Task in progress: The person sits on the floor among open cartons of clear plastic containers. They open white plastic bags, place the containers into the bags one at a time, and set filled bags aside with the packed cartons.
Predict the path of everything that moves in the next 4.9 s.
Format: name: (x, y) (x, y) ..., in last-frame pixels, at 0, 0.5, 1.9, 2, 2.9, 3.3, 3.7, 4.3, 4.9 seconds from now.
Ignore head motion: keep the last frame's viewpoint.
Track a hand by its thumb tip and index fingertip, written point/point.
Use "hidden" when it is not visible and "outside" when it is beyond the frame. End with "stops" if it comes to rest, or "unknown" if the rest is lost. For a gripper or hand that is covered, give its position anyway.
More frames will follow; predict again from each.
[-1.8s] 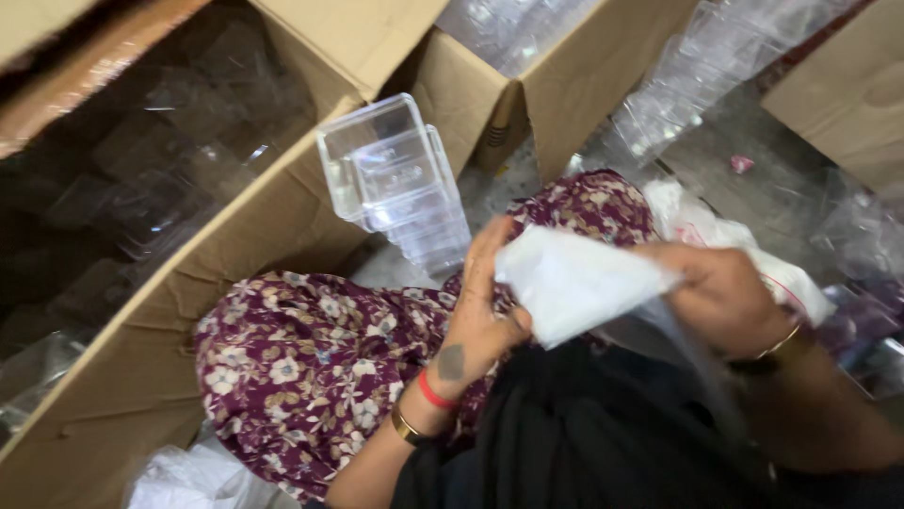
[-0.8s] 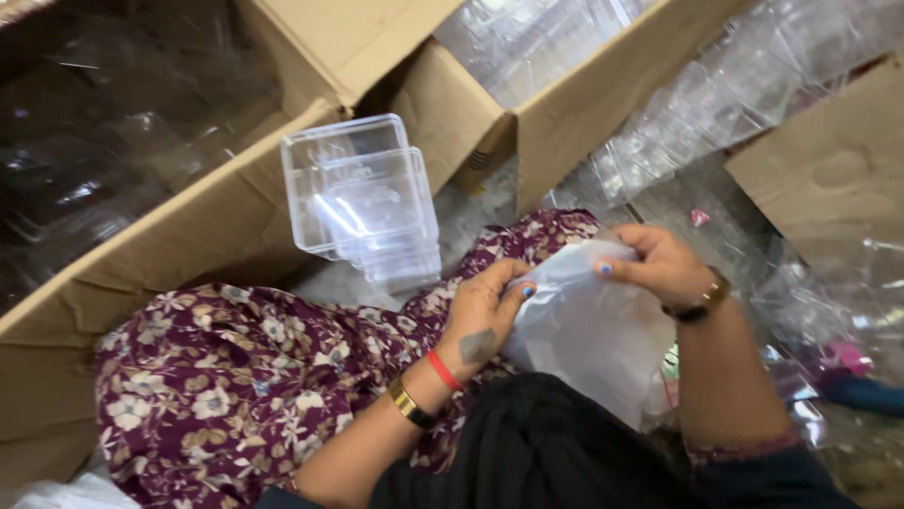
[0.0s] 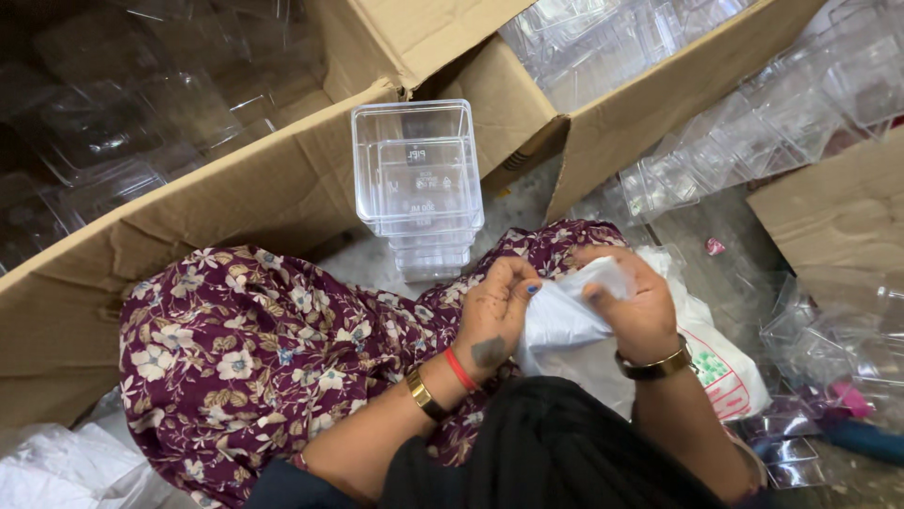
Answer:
bundle of white plastic bags: (568, 318) (560, 323) (517, 310) (563, 314) (621, 334) (635, 290) (625, 266) (609, 251) (554, 322)
clear plastic container: (415, 163) (415, 163) (511, 234) (556, 262) (600, 333) (522, 337) (165, 401) (20, 508) (91, 484)
thin clear plastic bag: hidden hidden (519, 288) (555, 306) (617, 352) (506, 332) (58, 432) outside outside
left hand: (537, 282)/(534, 280) (528, 284)/(530, 284) (447, 277)/(434, 171) (494, 312)/(486, 208) (560, 293)/(568, 285) (499, 356)/(517, 354) outside (129, 460)/(113, 448) (414, 419)/(370, 344)
right hand: (589, 286)/(587, 266) (617, 284)/(595, 287) (611, 277)/(606, 247) (644, 319)/(656, 301) (599, 342)/(603, 326) (645, 324)/(661, 319) (643, 299)/(650, 298) (632, 291)/(635, 285) (610, 302)/(600, 292)

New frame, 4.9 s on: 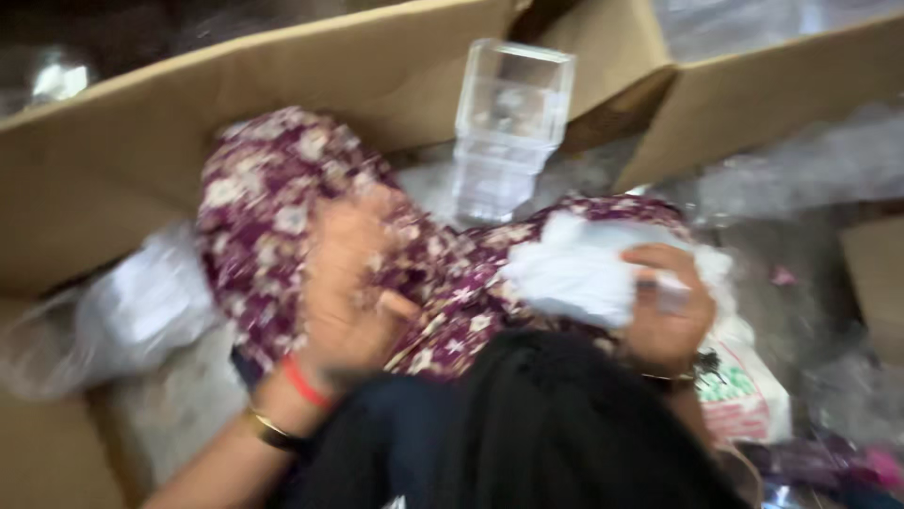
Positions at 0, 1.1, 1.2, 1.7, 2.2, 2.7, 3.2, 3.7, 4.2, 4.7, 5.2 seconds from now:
bundle of white plastic bags: (579, 280) (548, 300) (552, 293) (551, 306) (530, 171) (524, 165) (544, 221) (526, 295) (494, 289) (504, 279) (517, 288)
clear plastic container: (516, 99) (516, 99) (516, 99) (516, 99) (516, 99) (498, 113) (521, 181) (329, 253) (149, 406) (176, 369) (176, 369)
thin clear plastic bag: hidden (580, 261) (581, 256) (572, 271) (547, 172) (530, 214) (557, 223) (329, 241) (148, 389) (176, 369) (176, 369)
left hand: (423, 304)/(403, 225) (522, 214)/(541, 225) (514, 217)/(523, 221) (500, 198)/(510, 237) (460, 79)/(461, 71) (473, 104)/(482, 85) (497, 124)/(504, 86) (125, 186)/(174, 203) (99, 304)/(101, 337) (280, 247)/(285, 217) (506, 222)/(510, 230)
right hand: (643, 273)/(635, 265) (644, 281)/(616, 277) (636, 264)/(619, 265) (650, 282)/(625, 304) (600, 99)/(620, 80) (568, 140)/(590, 99) (564, 186)/(563, 174) (569, 260)/(576, 239) (518, 275)/(514, 254) (557, 256)/(547, 252) (602, 262)/(578, 286)

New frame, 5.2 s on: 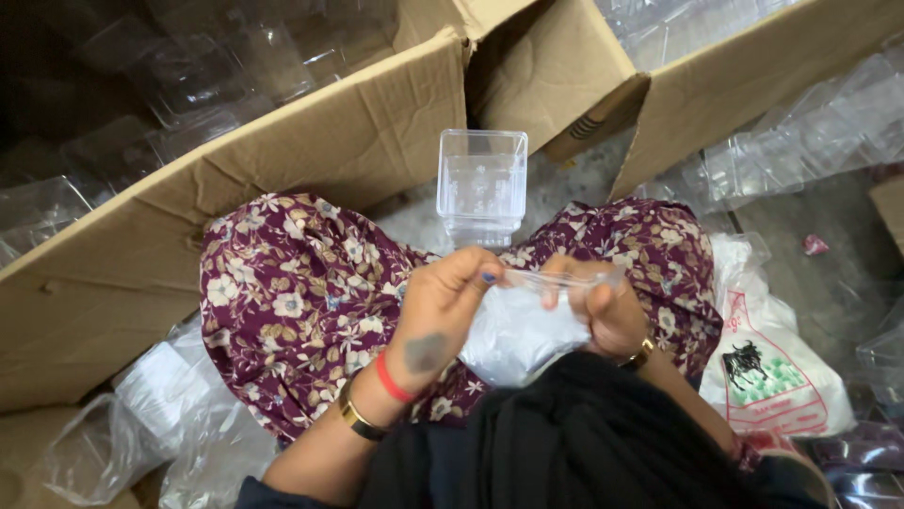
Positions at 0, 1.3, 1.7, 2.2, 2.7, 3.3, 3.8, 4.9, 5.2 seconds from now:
bundle of white plastic bags: (523, 334) (521, 238) (526, 261) (545, 251) (514, 271) (497, 255) (506, 235) (514, 250) (506, 246)
clear plastic container: (482, 175) (494, 207) (512, 229) (109, 407) (177, 382) stops
thin clear plastic bag: (551, 287) (540, 223) (518, 242) (49, 409) (140, 399) stops
thin clear plastic bag: hidden hidden hidden hidden hidden hidden (516, 198) (520, 230) (500, 157)
left hand: (498, 272)/(504, 277) (449, 172)/(456, 157) (439, 169)/(455, 176) outside/(21, 359) (262, 277)/(223, 249) (482, 198)/(475, 203) (483, 189)/(486, 174) (444, 176)/(435, 167) (454, 169)/(457, 166)
right hand: (607, 293)/(587, 318) (526, 178)/(523, 166) (549, 188)/(552, 172) (579, 192)/(581, 191) (552, 210)/(543, 208) (516, 189)/(514, 189) (524, 198)/(520, 179) (539, 191)/(541, 193) (538, 169)/(531, 157)

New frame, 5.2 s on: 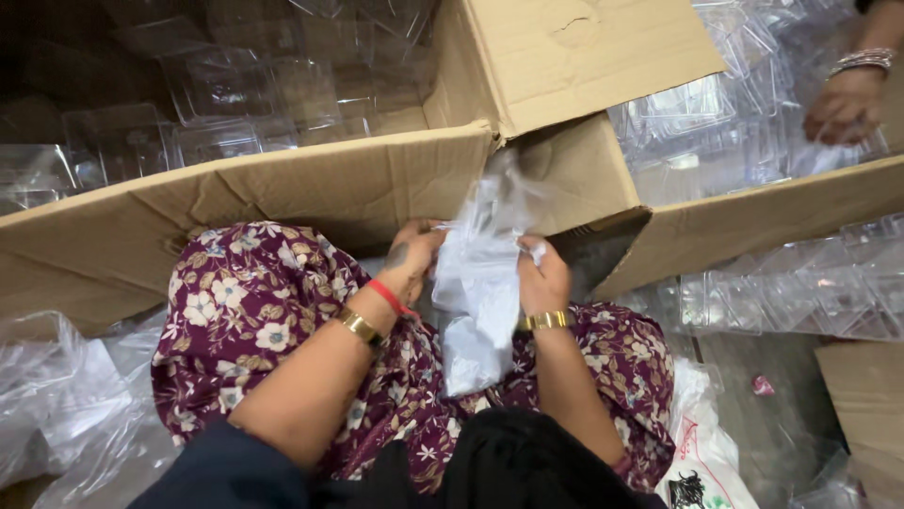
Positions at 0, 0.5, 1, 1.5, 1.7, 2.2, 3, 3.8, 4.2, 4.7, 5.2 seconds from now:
bundle of white plastic bags: (477, 318) (479, 324) (485, 313) (505, 311) (503, 306) (480, 332) (481, 340) (552, 321) (515, 373) (470, 359) (486, 373)
clear plastic container: (477, 262) (481, 267) (489, 263) (196, 282) (59, 371) (99, 391) stops
clear plastic container: hidden hidden hidden (484, 264) (484, 264) (484, 264) (484, 264) (484, 276) (490, 267) (496, 273) (512, 277)
thin clear plastic bag: (492, 233) (488, 281) (500, 277) (136, 297) (9, 369) (62, 391) stops
thin clear plastic bag: hidden hidden hidden hidden hidden hidden (501, 311) (565, 300) (526, 366) (485, 375) (501, 386)
left hand: (446, 231)/(449, 229) (453, 230)/(460, 224) (451, 229)/(446, 217) (102, 357)/(160, 301) outside (479, 295)/(473, 261) (450, 244)/(449, 239) (466, 245)/(469, 214) (500, 298)/(498, 230) (471, 277)/(477, 203) (504, 324)/(501, 235)
right hand: (524, 252)/(520, 240) (528, 261)/(529, 244) (542, 242)/(532, 228) (542, 242)/(545, 241) (555, 241)/(563, 239) (526, 267)/(511, 268) (526, 297)/(525, 292) (616, 280)/(606, 265) (523, 333)/(525, 330) (514, 317)/(504, 253) (545, 331)/(520, 257)

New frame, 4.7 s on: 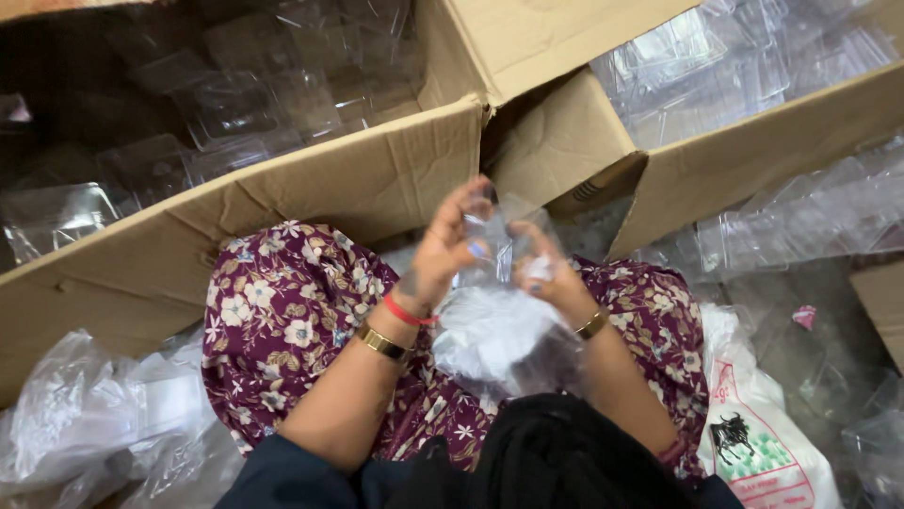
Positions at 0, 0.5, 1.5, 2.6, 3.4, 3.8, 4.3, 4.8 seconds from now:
bundle of white plastic bags: (494, 332) (512, 342) (520, 335) (531, 370) (502, 339) (498, 335) (500, 341) (488, 318)
clear plastic container: (506, 243) (523, 243) (515, 249) (499, 264) (494, 253) stops
thin clear plastic bag: (511, 346) (528, 353) (529, 341) (552, 369) (532, 313) (521, 282) (525, 283) (506, 282)
left hand: (480, 247)/(477, 177) (520, 289)/(504, 203) (523, 281)/(499, 203) (505, 302)/(525, 232) (508, 270)/(508, 224) (458, 212)/(465, 231) (444, 195)/(453, 212) (462, 222)/(463, 220)
right hand: (531, 284)/(513, 225) (563, 291)/(530, 227) (542, 289)/(515, 238) (575, 342)/(536, 343) (587, 225)/(553, 243) (595, 221)/(559, 242) (580, 233)/(563, 253) (520, 215)/(525, 207)

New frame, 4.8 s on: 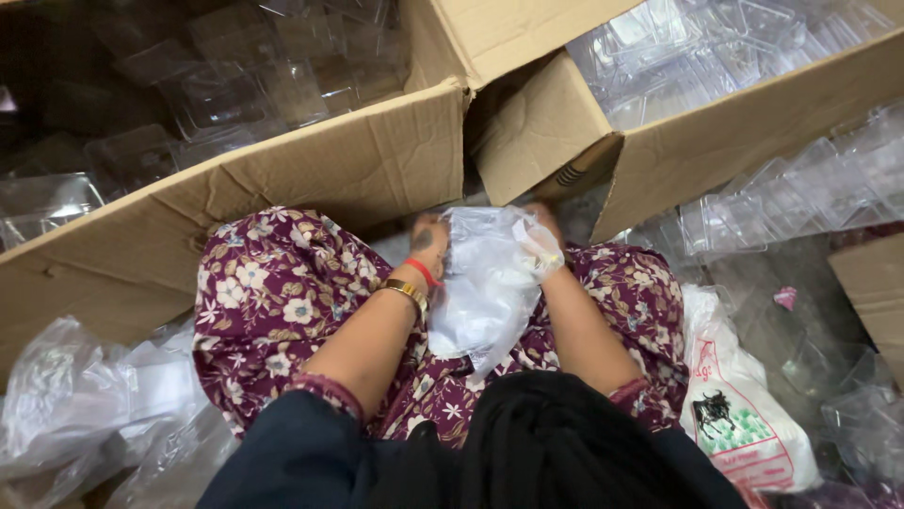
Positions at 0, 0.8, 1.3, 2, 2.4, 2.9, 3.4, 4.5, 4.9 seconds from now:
bundle of white plastic bags: (477, 304) (482, 308) (510, 281) (530, 268) (513, 253) (511, 258) (517, 259) (486, 299) (507, 319)
clear plastic container: (484, 240) (488, 242) (512, 232) (510, 226) (247, 303) (389, 417) outside hidden hidden
thin clear plastic bag: (494, 269) (491, 272) (515, 260) (521, 242) (304, 293) (427, 394) outside hidden hidden
thin clear plastic bag: hidden hidden hidden hidden hidden hidden (492, 204) (482, 236) (462, 239)
left hand: (450, 210)/(452, 208) (455, 198)/(457, 203) (494, 226)/(486, 211) (504, 247)/(488, 210) (254, 316)/(145, 283) (384, 401)/(376, 325) outside (462, 237)/(456, 192) (448, 191)/(451, 198)
right hand: (507, 201)/(512, 194) (510, 196)/(500, 194) (554, 187)/(552, 180) (539, 205)/(540, 201) (539, 204)/(541, 192) (452, 300)/(454, 289) (532, 206)/(534, 210) (491, 252)/(486, 266) (500, 307)/(492, 310)

